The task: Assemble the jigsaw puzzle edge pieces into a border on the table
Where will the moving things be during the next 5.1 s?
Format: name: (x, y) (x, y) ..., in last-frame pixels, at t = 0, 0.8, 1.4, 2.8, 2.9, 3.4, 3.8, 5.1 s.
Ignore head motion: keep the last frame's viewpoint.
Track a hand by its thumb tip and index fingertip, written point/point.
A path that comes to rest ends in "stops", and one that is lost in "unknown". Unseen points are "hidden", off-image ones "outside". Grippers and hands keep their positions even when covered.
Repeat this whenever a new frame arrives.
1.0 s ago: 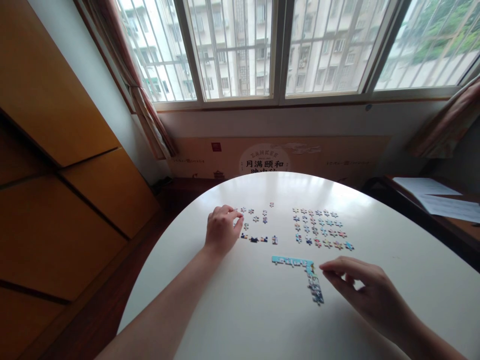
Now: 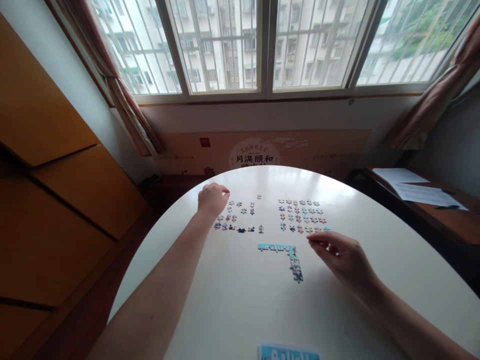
small blue-white jigsaw piece: (252, 205) (252, 205) (252, 205) (252, 205) (252, 205) (252, 205) (252, 204) (291, 269)
left hand: (228, 193)/(228, 193) (254, 207)/(249, 209) (253, 210)/(250, 213) (251, 216)/(253, 216) (253, 215)/(253, 213) (246, 203)/(247, 205) (251, 201)/(248, 203) (289, 264)/(290, 264)
right hand: (312, 242)/(308, 242) (311, 242)/(305, 241) (311, 243)/(303, 241) (310, 243)/(304, 242) (310, 243)/(303, 242) (310, 242)/(304, 242) (312, 240)/(306, 240) (296, 273)/(290, 265)

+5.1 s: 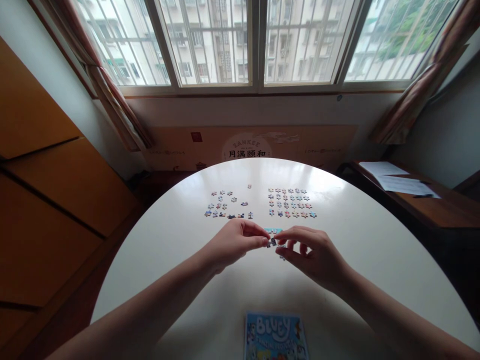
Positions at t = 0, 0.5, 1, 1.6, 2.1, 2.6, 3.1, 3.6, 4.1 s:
small blue-white jigsaw piece: (271, 242) (272, 248) (274, 251) (274, 252) (272, 250) (265, 247) (265, 247) (280, 270) (282, 277)
left hand: (272, 242)/(273, 242) (273, 240)/(272, 244) (274, 253)/(274, 259) (269, 254)/(273, 258) (263, 249)/(265, 255) (258, 237)/(257, 242) (255, 246)/(255, 251) (275, 267)/(264, 271) (270, 265)/(271, 271)
right hand: (279, 251)/(274, 244) (279, 254)/(279, 251) (281, 257)/(282, 253) (285, 260)/(285, 254) (297, 232)/(294, 234) (295, 235)/(292, 236) (294, 237)/(290, 238) (295, 238)/(289, 240) (298, 236)/(292, 237)

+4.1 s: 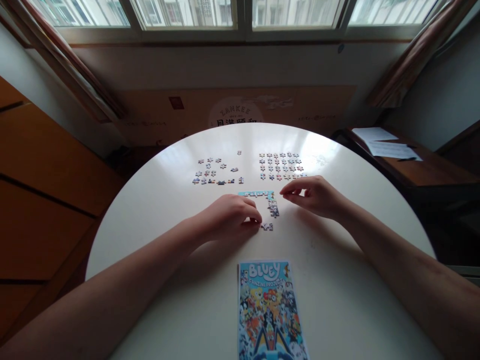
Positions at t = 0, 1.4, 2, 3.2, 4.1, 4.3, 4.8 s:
small blue-white jigsaw piece: (268, 227) (268, 232) (270, 231) (268, 229) (219, 176) stops
left hand: (258, 223)/(259, 229) (262, 225)/(264, 230) (265, 226)/(265, 228) (264, 225)/(265, 226) (215, 176)/(216, 179) (215, 176)/(215, 177) (213, 165)/(215, 171)

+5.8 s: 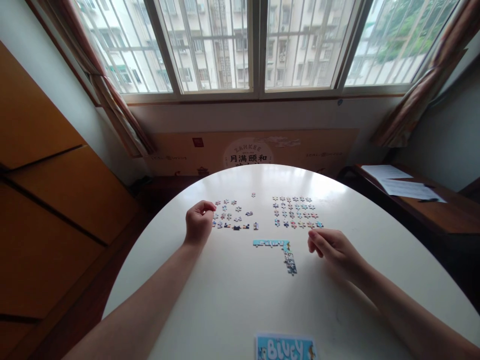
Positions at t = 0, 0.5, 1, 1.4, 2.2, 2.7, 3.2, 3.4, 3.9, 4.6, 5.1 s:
left hand: (211, 215)/(215, 211) (205, 216)/(206, 214) (202, 216)/(203, 210) (201, 214)/(201, 209) (188, 206)/(190, 202) (200, 208)/(202, 205) (211, 195)/(213, 195) (220, 198)/(220, 197) (225, 198)/(224, 197) (222, 195)/(220, 195) (222, 195)/(220, 195)
right hand: (310, 233)/(314, 254) (309, 237)/(316, 263) (315, 249)/(334, 277) (300, 256)/(328, 276) (301, 254)/(307, 274) (302, 252)/(305, 270) (301, 244)/(306, 265) (303, 243)/(307, 262) (309, 236)/(310, 255) stops

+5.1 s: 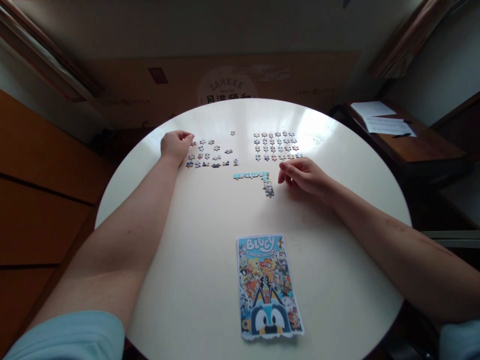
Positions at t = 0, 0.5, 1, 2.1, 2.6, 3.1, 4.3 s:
small pale jigsaw piece: (233, 133) (233, 133) (233, 133) (233, 133) (233, 133) (229, 137) (263, 192)
left hand: (192, 137)/(191, 138) (190, 136)/(190, 137) (190, 137)/(191, 139) (174, 136)/(178, 134) (180, 132)/(184, 129) (230, 135)/(226, 136) (258, 193)/(261, 194)
right hand: (280, 165)/(281, 183) (285, 158)/(285, 179) (315, 140)/(303, 169) (298, 158)/(299, 180) (294, 158)/(296, 180) (297, 149)/(296, 173) (272, 192)/(267, 192)

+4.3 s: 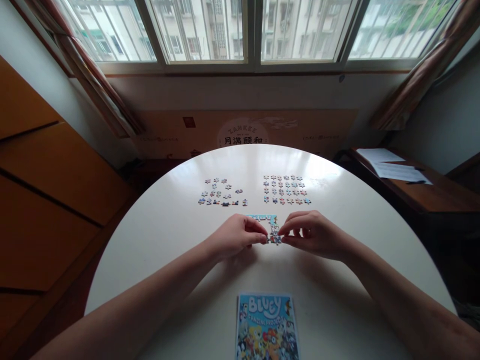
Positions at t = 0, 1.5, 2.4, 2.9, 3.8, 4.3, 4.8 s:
left hand: (268, 240)/(271, 240) (272, 241)/(273, 237) (266, 244)/(281, 245) stops
right hand: (282, 241)/(277, 240) (278, 248)/(277, 246) (289, 250)/(285, 250) (288, 248)/(282, 248) (288, 247)/(283, 249) (292, 236)/(287, 237) (293, 229)/(289, 231)

